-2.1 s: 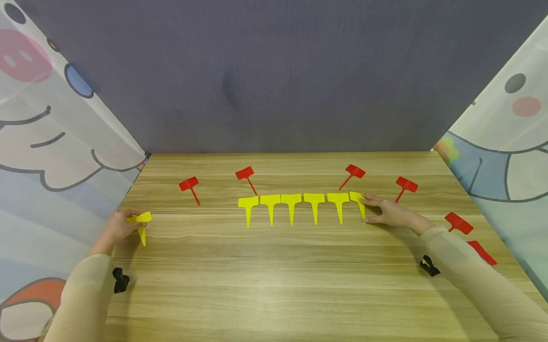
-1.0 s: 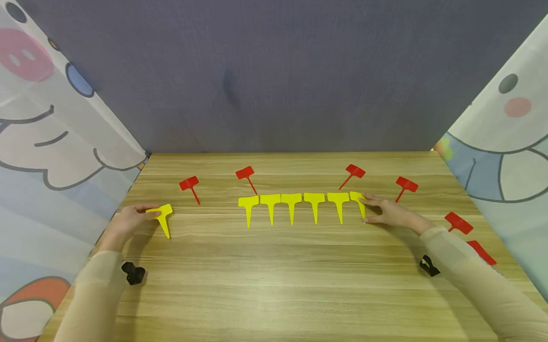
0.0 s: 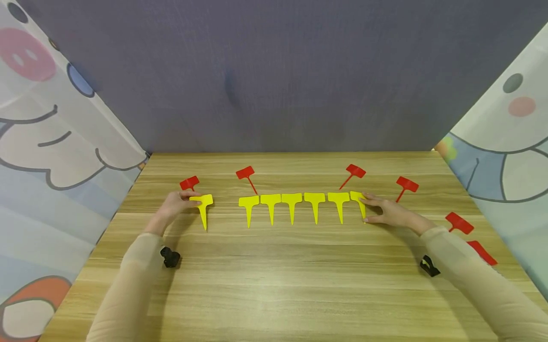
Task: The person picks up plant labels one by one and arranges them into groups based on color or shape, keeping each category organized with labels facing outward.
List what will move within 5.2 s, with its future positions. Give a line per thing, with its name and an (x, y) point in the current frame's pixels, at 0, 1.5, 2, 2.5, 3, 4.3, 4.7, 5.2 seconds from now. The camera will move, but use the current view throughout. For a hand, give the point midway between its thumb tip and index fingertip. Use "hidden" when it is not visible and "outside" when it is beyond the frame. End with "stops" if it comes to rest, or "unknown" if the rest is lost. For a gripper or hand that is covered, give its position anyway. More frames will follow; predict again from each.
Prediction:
yellow T-shaped plant label: (202, 204) (225, 206) stops
left hand: (195, 200) (221, 201) (223, 202) (223, 202) (223, 203) (197, 187) (188, 185) (185, 183)

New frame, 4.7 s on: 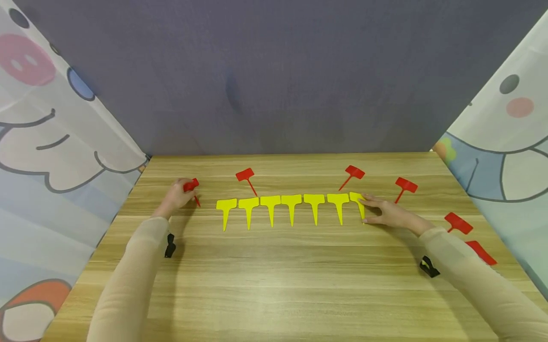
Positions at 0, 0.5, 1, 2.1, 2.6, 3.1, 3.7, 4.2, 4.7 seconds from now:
red plant label with thin stem: (192, 188) (192, 188) (191, 188) (191, 188) (190, 188) (190, 191) (195, 192) (199, 193) (207, 198)

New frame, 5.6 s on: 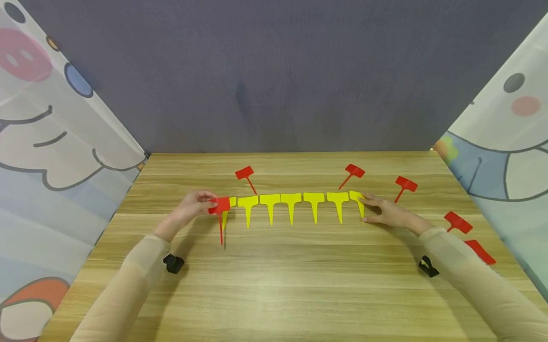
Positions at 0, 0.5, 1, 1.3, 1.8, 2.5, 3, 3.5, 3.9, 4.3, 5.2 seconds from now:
red plant label with thin stem: (220, 210) (225, 221) (230, 230) (231, 234) (232, 238) (233, 241) stops
left hand: (212, 204) (218, 214) (224, 225) (226, 228) (227, 233) (228, 237) (228, 239) (229, 239) (231, 237) (231, 223) (238, 190)

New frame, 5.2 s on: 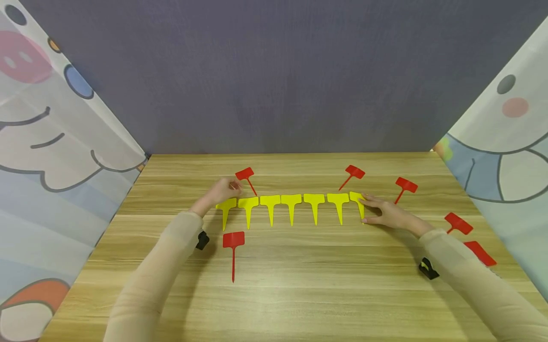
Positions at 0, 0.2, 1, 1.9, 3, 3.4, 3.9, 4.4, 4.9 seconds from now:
left hand: (238, 191) (239, 187) (242, 175) (244, 173) (246, 177) (243, 176) (243, 174) (238, 169) (236, 166)

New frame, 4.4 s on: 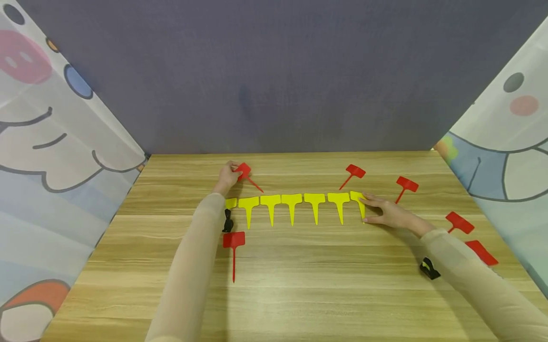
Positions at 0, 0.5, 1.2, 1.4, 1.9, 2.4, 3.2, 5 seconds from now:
red plant label with thin stem: (247, 175) (245, 172) (250, 184) (253, 188) (256, 202) (258, 217) (259, 233) (260, 240)
left hand: (238, 169) (236, 165) (242, 177) (246, 182) (251, 196) (254, 211) (258, 227) (261, 236)

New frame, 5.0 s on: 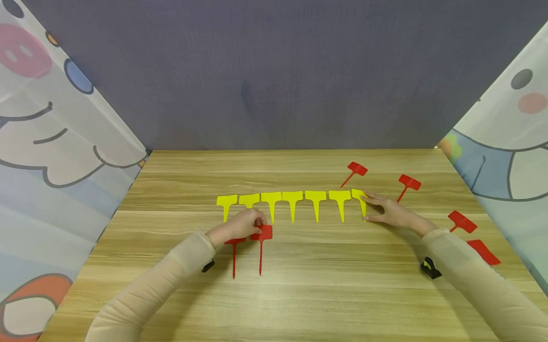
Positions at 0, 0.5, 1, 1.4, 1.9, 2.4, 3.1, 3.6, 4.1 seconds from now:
left hand: (261, 234) (259, 233) (246, 240) (239, 246) (236, 255) (236, 260) stops

